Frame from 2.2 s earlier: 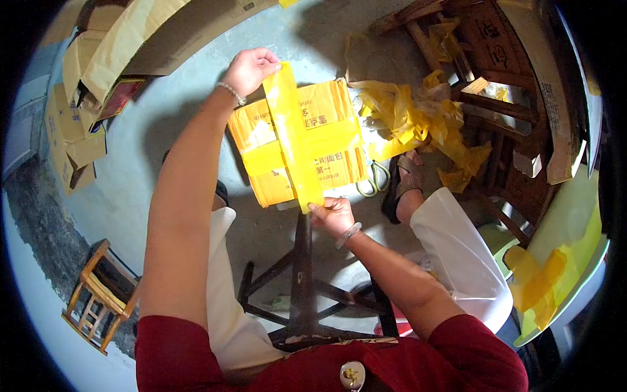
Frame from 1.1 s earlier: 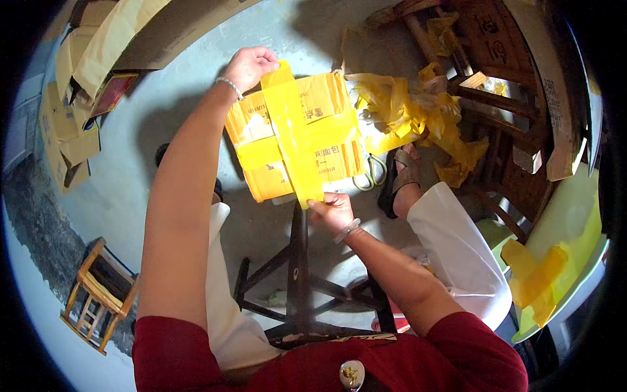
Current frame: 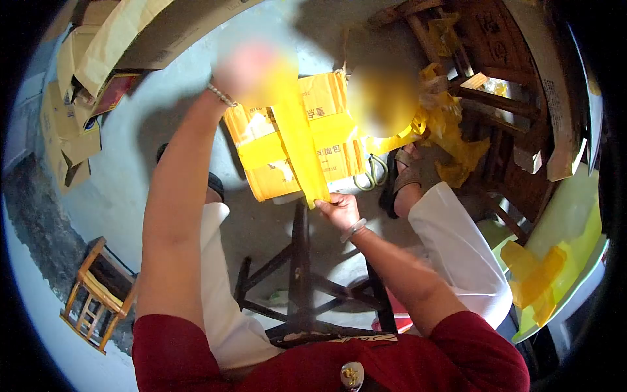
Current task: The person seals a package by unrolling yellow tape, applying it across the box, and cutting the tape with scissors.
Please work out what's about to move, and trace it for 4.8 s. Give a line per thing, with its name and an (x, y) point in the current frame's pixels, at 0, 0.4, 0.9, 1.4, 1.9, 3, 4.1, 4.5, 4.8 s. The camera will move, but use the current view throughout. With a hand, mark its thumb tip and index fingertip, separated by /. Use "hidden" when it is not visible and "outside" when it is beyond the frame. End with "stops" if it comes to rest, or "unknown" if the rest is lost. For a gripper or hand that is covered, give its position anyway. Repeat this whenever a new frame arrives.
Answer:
left hand: (271, 63)/(275, 52) (272, 68)/(276, 59) (276, 65)/(278, 72) (282, 91)/(282, 90) (292, 87)/(279, 93) (290, 85)/(278, 92) (289, 80)/(284, 82) (360, 116)/(362, 98) (354, 105)/(351, 103)
right hand: (316, 201)/(313, 202) (311, 201)/(309, 202) (309, 190)/(310, 192) (311, 181)/(308, 183) (318, 214)/(328, 222) (305, 212)/(301, 204) (361, 125)/(368, 116) (361, 129)/(362, 126) (362, 128)/(363, 127)

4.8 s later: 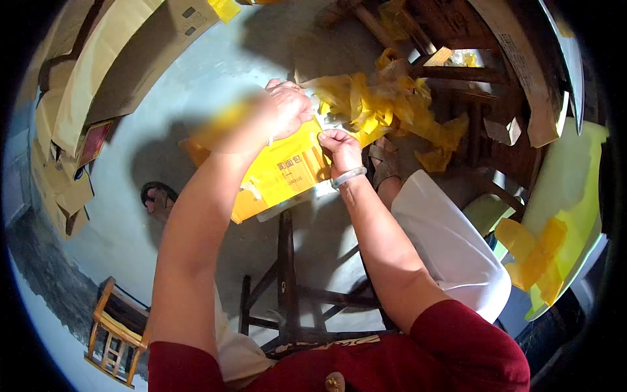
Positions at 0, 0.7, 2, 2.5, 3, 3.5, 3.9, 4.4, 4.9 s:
taped cardboard box: (266, 162) (266, 158) (233, 172) (218, 178) (220, 177) (213, 184) (201, 236) stops
left hand: (304, 115)/(301, 113) (300, 111)/(303, 106) (212, 167)/(171, 154) (202, 164)/(189, 159) (282, 208)/(278, 205) (251, 151)/(241, 142) (225, 167)/(221, 153) (303, 370)/(298, 353) outside/(283, 375)
right hand: (319, 135)/(320, 134) (310, 142)/(311, 126) (275, 137)/(308, 96) (219, 144)/(216, 113) (201, 143)/(225, 126) (213, 101)/(226, 85) unknown

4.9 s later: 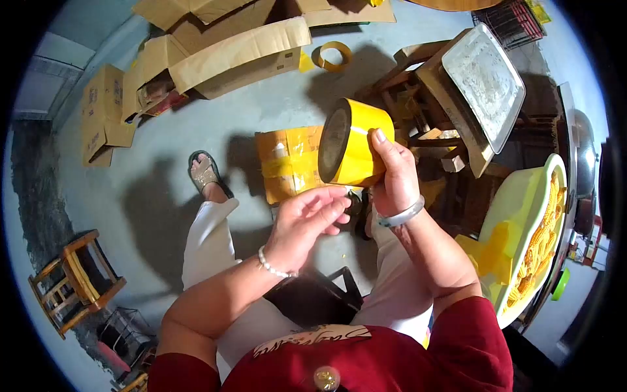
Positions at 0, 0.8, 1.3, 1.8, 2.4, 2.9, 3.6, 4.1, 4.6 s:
roll of yellow tape: (355, 142) (327, 141) (327, 139) (334, 131) (324, 153) (328, 159) (372, 136) (413, 124) (489, 87)
left hand: (338, 203)/(343, 195) (303, 174)/(304, 173) (296, 161)/(296, 165) (289, 158)/(287, 156) (281, 147)/(278, 144) (266, 145)/(260, 145) (283, 153)/(272, 153) (310, 155)/(299, 156) (344, 135)/(329, 132)
right hand: (377, 130)/(361, 135) (323, 169)/(326, 158) (318, 183)/(322, 148) (338, 173)/(337, 148) (344, 179)/(339, 163) (335, 197)/(338, 182) (347, 172)/(359, 155) (384, 149)/(391, 124) (486, 122)/(483, 101)

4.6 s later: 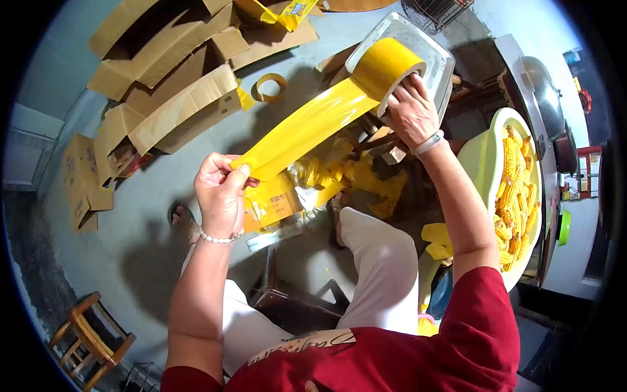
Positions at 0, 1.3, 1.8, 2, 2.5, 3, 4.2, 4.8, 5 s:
roll of yellow tape: (389, 73) (397, 65) (397, 65) (397, 65) (397, 65) (397, 65) (397, 65) (396, 62) (401, 55)
green-handled scissors: (311, 216) (311, 216) (311, 216) (310, 215) (315, 202) (360, 192) (425, 93) (443, 95) (443, 95)
left hand: (244, 166)/(232, 168) (311, 121)/(306, 120) (294, 107)/(299, 97) (271, 102)/(280, 86) (298, 94)/(297, 93) (297, 116)/(291, 115) (303, 99)/(295, 97) (322, 85)/(315, 83) (326, 79)/(317, 74)
right hand: (394, 107)/(383, 89) (334, 223)/(335, 220) (318, 226)/(319, 222) (318, 224)/(319, 221) (325, 213)/(326, 202) (356, 202)/(360, 201) (431, 95)/(438, 84) (380, 93)/(393, 70) (389, 84)/(398, 74)

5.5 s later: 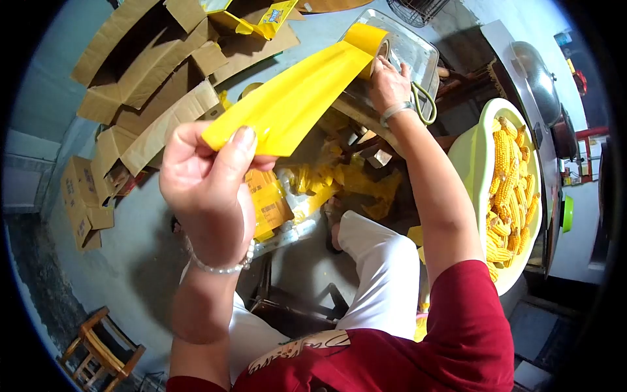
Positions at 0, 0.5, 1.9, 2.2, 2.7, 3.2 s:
roll of yellow tape: (366, 49) (368, 55) (354, 65) stops
green-handled scissors: (418, 98) (418, 98) (445, 132) (401, 160) (382, 137) (374, 130)
left hand: (241, 131)/(229, 126) (227, 191)/(219, 191) (216, 189)/(208, 188) (217, 195)/(210, 193) (223, 197)/(214, 198) (223, 196)/(214, 197)
right hand: (378, 77)/(376, 61) (379, 96)/(372, 82) (470, 136)/(432, 118) (414, 175)/(394, 162) (384, 132)/(373, 141) (379, 128)/(368, 135)

